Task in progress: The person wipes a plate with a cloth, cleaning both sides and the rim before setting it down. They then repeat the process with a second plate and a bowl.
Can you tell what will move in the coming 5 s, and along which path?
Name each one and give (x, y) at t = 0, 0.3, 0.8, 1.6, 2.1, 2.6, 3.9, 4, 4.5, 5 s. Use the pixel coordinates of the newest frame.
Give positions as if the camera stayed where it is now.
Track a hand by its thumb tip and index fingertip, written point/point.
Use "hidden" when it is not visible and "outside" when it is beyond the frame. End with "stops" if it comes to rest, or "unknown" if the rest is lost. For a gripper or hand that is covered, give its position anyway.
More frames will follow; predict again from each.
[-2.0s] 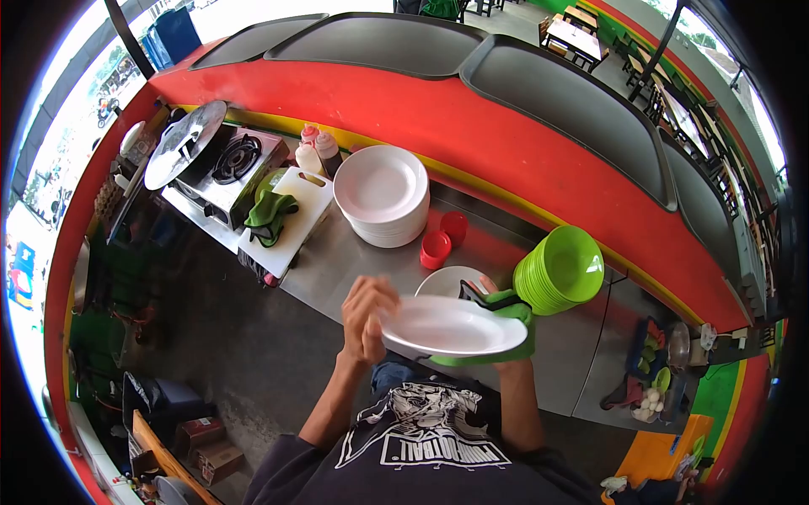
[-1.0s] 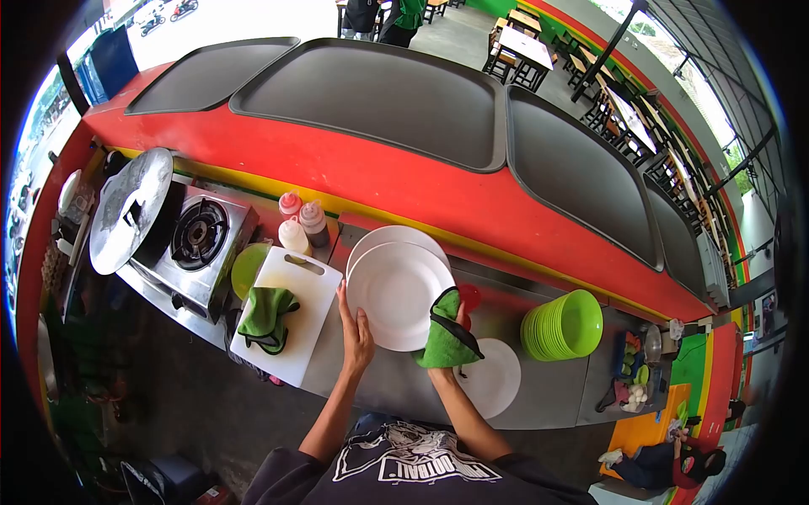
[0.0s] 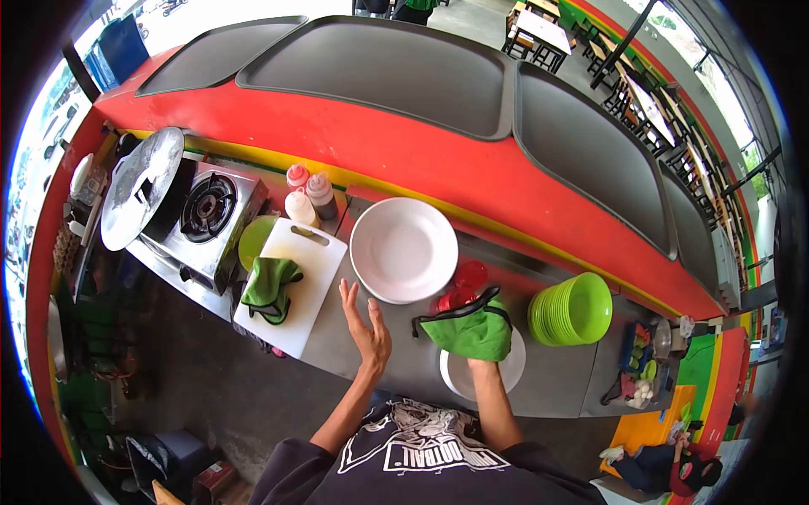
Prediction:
white plate: (478, 365) (478, 365) (478, 365) (497, 371) (504, 389) (516, 400) (438, 408) (434, 415) (419, 415) (411, 426)
green cloth with black trim: (469, 330) (512, 351) (543, 379) (540, 382) (536, 384) (554, 390) (443, 427) (436, 421) (425, 428) (435, 414)
left hand: (374, 302)/(356, 283) (438, 342)/(429, 323) (461, 371)/(441, 357) (466, 389)/(441, 375) (470, 400)/(454, 385) (466, 400)/(461, 385) (383, 390)/(398, 382) (382, 391)/(399, 384) (368, 387)/(388, 383) (358, 397)/(380, 391)
right hand: (486, 309)/(479, 299) (534, 336)/(526, 322) (549, 369)/(547, 357) (533, 372)/(529, 357) (526, 377)/(521, 362) (546, 382)/(546, 363) (404, 445)/(405, 413) (397, 432)/(403, 397) (396, 439)/(404, 407) (410, 421)/(428, 388)

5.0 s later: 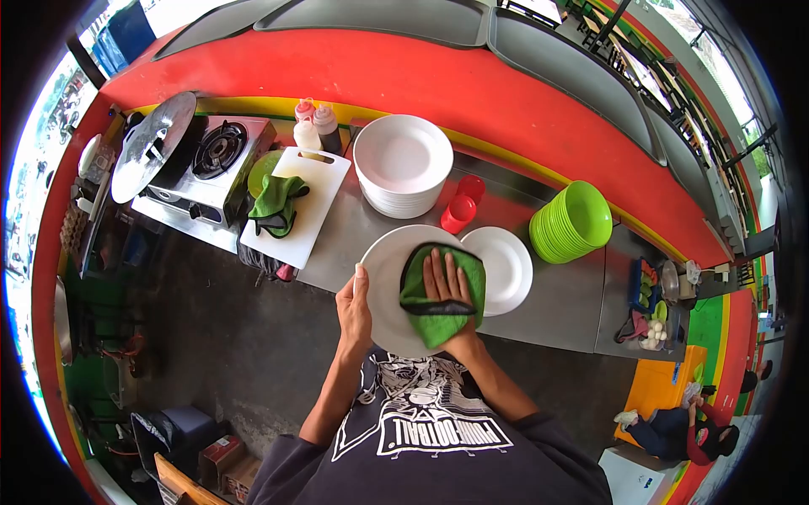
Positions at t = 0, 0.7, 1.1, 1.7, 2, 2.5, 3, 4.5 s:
white plate: (415, 289) (413, 285) (423, 297) (420, 305) (419, 285) (427, 331) (408, 277) (420, 298)
green cloth with black trim: (441, 293) (441, 290) (466, 287) (451, 294) (444, 307) (441, 305) (435, 305) (456, 306)
left hand: (359, 268)/(382, 270) (355, 266)/(378, 267) (375, 265)/(389, 287) (373, 266)/(392, 274) (359, 269)/(379, 276) (417, 283)/(418, 295) (346, 273)/(365, 264) (385, 260)/(391, 260)
right hand: (415, 307)/(431, 260) (416, 305)/(434, 258) (446, 285)/(476, 241) (447, 274)/(471, 265) (457, 289)/(470, 286) (429, 293)/(449, 271) (448, 287)/(461, 281) (461, 288)/(473, 281)

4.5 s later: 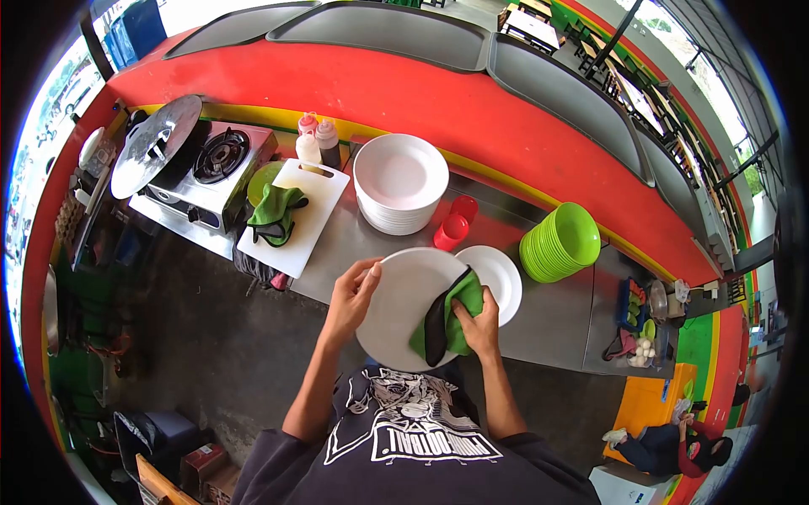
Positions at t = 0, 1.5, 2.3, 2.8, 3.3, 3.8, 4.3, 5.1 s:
white plate: (413, 309) (416, 321) (419, 298) (428, 294) (409, 308) (444, 306) (422, 328) (425, 326)
green cloth with black trim: (447, 318) (448, 312) (445, 304) (439, 325) (438, 317) (478, 322) (454, 318) (455, 325)
left hand: (382, 270)/(386, 271) (393, 288)/(397, 292) (378, 270)/(390, 274) (386, 274)/(397, 278) (359, 280)/(371, 276) (385, 292)/(394, 280) (395, 289)/(398, 304) (394, 281)/(401, 305)
right hand: (453, 301)/(465, 294) (445, 297)/(463, 287) (461, 289)/(482, 259) (389, 339)/(394, 295) (470, 299)/(474, 265) (536, 311)/(497, 299) (455, 299)/(470, 269) (461, 296)/(472, 266)

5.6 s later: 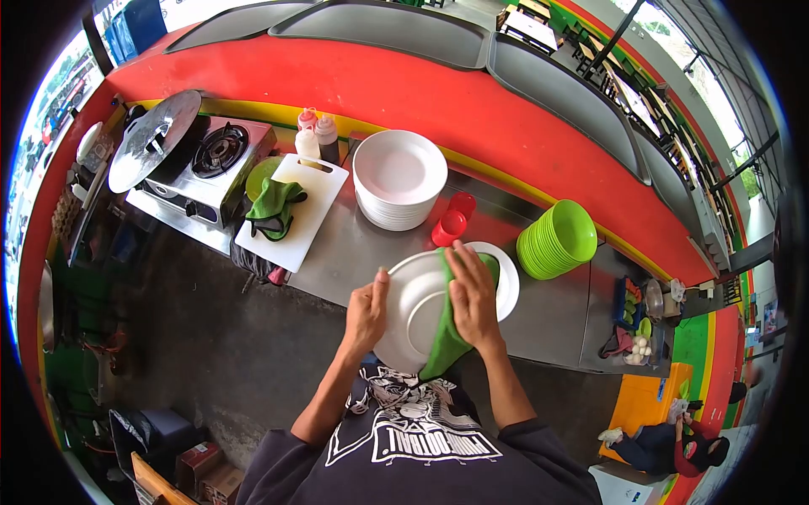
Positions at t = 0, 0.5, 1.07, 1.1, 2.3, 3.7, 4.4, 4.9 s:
white plate: (426, 312) (426, 291) (425, 319) (425, 322) (425, 318) (410, 282) (411, 276) (412, 292)
green cloth with black trim: (454, 317) (458, 332) (451, 272) (443, 271) (453, 320) (451, 302) (417, 276) (431, 312)
left hand: (381, 271)/(389, 305) (358, 273)/(386, 296) (395, 270)/(407, 290) (399, 272)/(410, 290) (402, 268)/(401, 296) (341, 268)/(369, 273) (343, 263)/(373, 269) (355, 268)/(378, 286)
right hand: (451, 281)/(450, 250) (486, 289)/(486, 278) (428, 294)/(425, 264) (415, 301)/(410, 270) (452, 281)/(460, 251) (441, 295)/(468, 260) (368, 338)/(370, 297) (435, 255)/(446, 226)

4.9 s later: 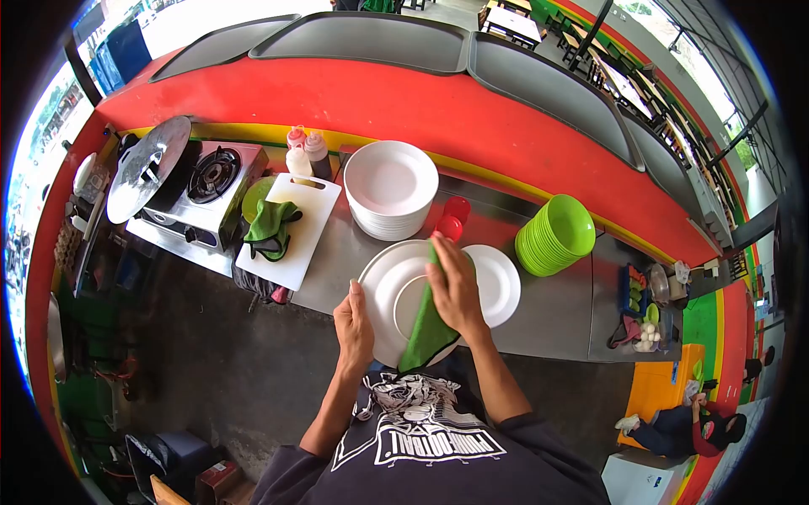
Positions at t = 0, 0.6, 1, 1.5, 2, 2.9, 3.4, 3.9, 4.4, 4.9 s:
white plate: (411, 303) (458, 301) (452, 257) (414, 200) (392, 186) (392, 178) stops
white plate: (488, 284) (488, 284) (488, 284) (488, 284) (488, 284) (488, 284) (485, 285) (487, 293) (503, 293) (522, 296)
green cloth with black trim: (430, 322) (470, 278) (496, 218) (474, 183) (448, 181) (491, 237) (533, 296) (525, 283) (531, 276) (519, 288)
left hand: (352, 284)/(376, 300) (401, 301)/(396, 308) (416, 248)/(406, 231) (382, 209)/(364, 198) (362, 193)/(341, 186) (420, 211)/(416, 197) (458, 288)/(438, 272) (459, 300)/(440, 290) (461, 297)/(459, 291) (479, 288)/(482, 286)
right hand: (429, 266)/(438, 236) (501, 261)/(466, 265) (508, 237)/(494, 224) (474, 194)/(470, 187) (438, 187)/(443, 182) (520, 240)/(508, 226) (538, 291)/(531, 283) (518, 297)/(516, 281) (517, 296)/(518, 274) (494, 327)/(494, 292)

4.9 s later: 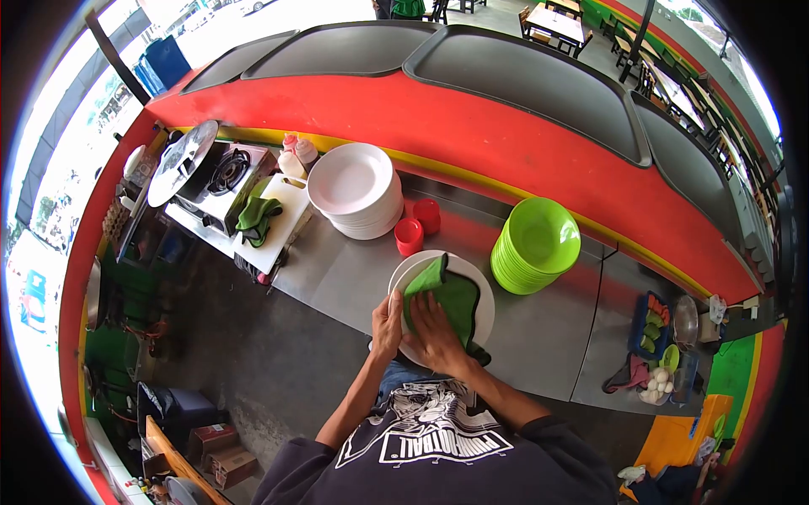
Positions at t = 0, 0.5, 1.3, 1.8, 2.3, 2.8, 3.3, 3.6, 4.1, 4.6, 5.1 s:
white plate: (441, 309) (431, 302) (450, 303) (439, 300) (443, 312) (429, 333) (416, 314) (417, 326) (412, 316) (406, 335) (410, 342)
green cloth with black trim: (445, 300) (437, 319) (447, 293) (436, 311) (466, 285) (463, 306) (456, 324) (460, 323) (455, 322) (458, 328) (448, 311)
left hand: (395, 293)/(409, 292) (377, 291)/(392, 289) (394, 288)/(411, 291) (385, 287)/(402, 288) (394, 294)/(409, 299) (409, 301)/(418, 308) (372, 296)/(388, 302) (387, 295)/(398, 301) (371, 294)/(387, 292) (380, 293)/(389, 286) (402, 295)/(405, 293)
right hand: (404, 337)/(414, 299) (406, 363)/(407, 327) (413, 331)/(413, 303) (416, 348)/(406, 326) (439, 295)/(448, 270) (450, 301)/(465, 272) (452, 298)/(472, 281) (450, 297)/(469, 273) (447, 290)/(468, 272) (446, 307)/(462, 285) (430, 299)/(448, 274)

